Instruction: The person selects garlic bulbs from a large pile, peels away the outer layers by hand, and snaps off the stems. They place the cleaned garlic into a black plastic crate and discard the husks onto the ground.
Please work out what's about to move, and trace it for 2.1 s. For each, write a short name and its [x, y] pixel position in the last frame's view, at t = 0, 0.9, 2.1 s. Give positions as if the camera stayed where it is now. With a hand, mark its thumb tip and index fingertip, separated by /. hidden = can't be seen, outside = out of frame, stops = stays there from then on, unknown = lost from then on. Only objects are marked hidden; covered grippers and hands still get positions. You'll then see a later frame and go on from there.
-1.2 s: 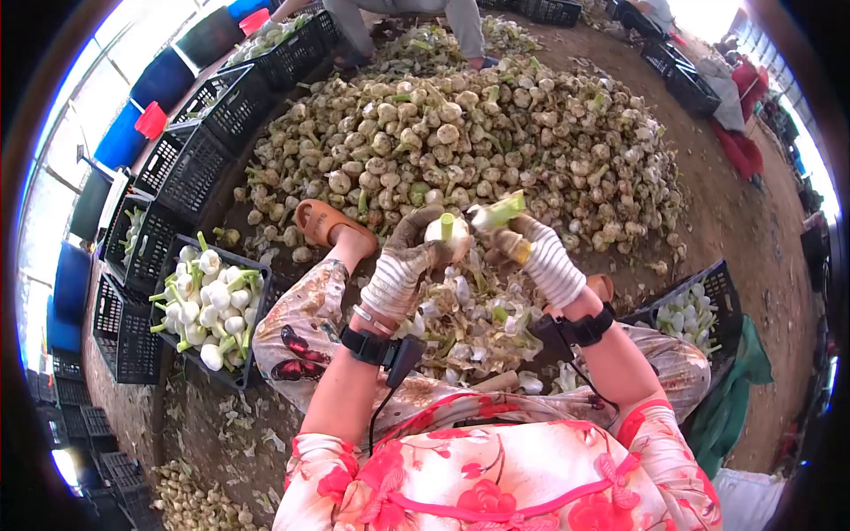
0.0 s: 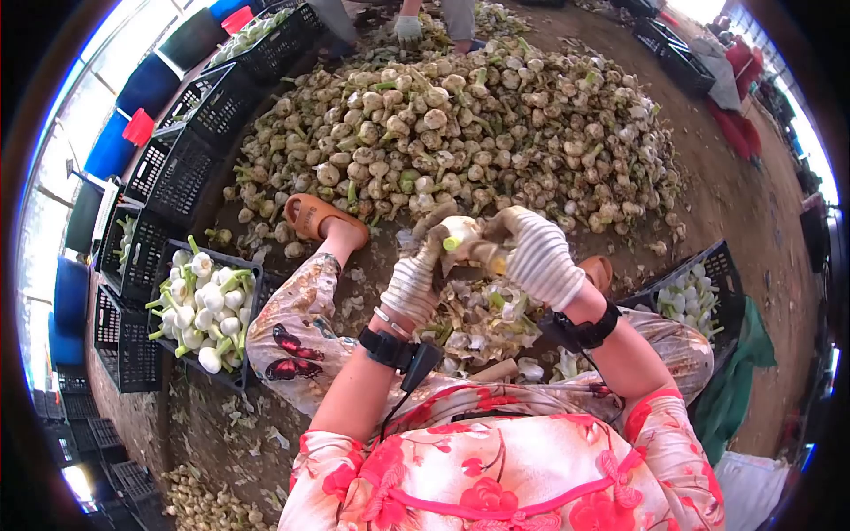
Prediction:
left hand: [438, 232]/[453, 211] [455, 273]/[458, 225] [451, 241]/[446, 223]
right hand: [482, 246]/[499, 236] [502, 223]/[498, 226] [469, 253]/[476, 245]

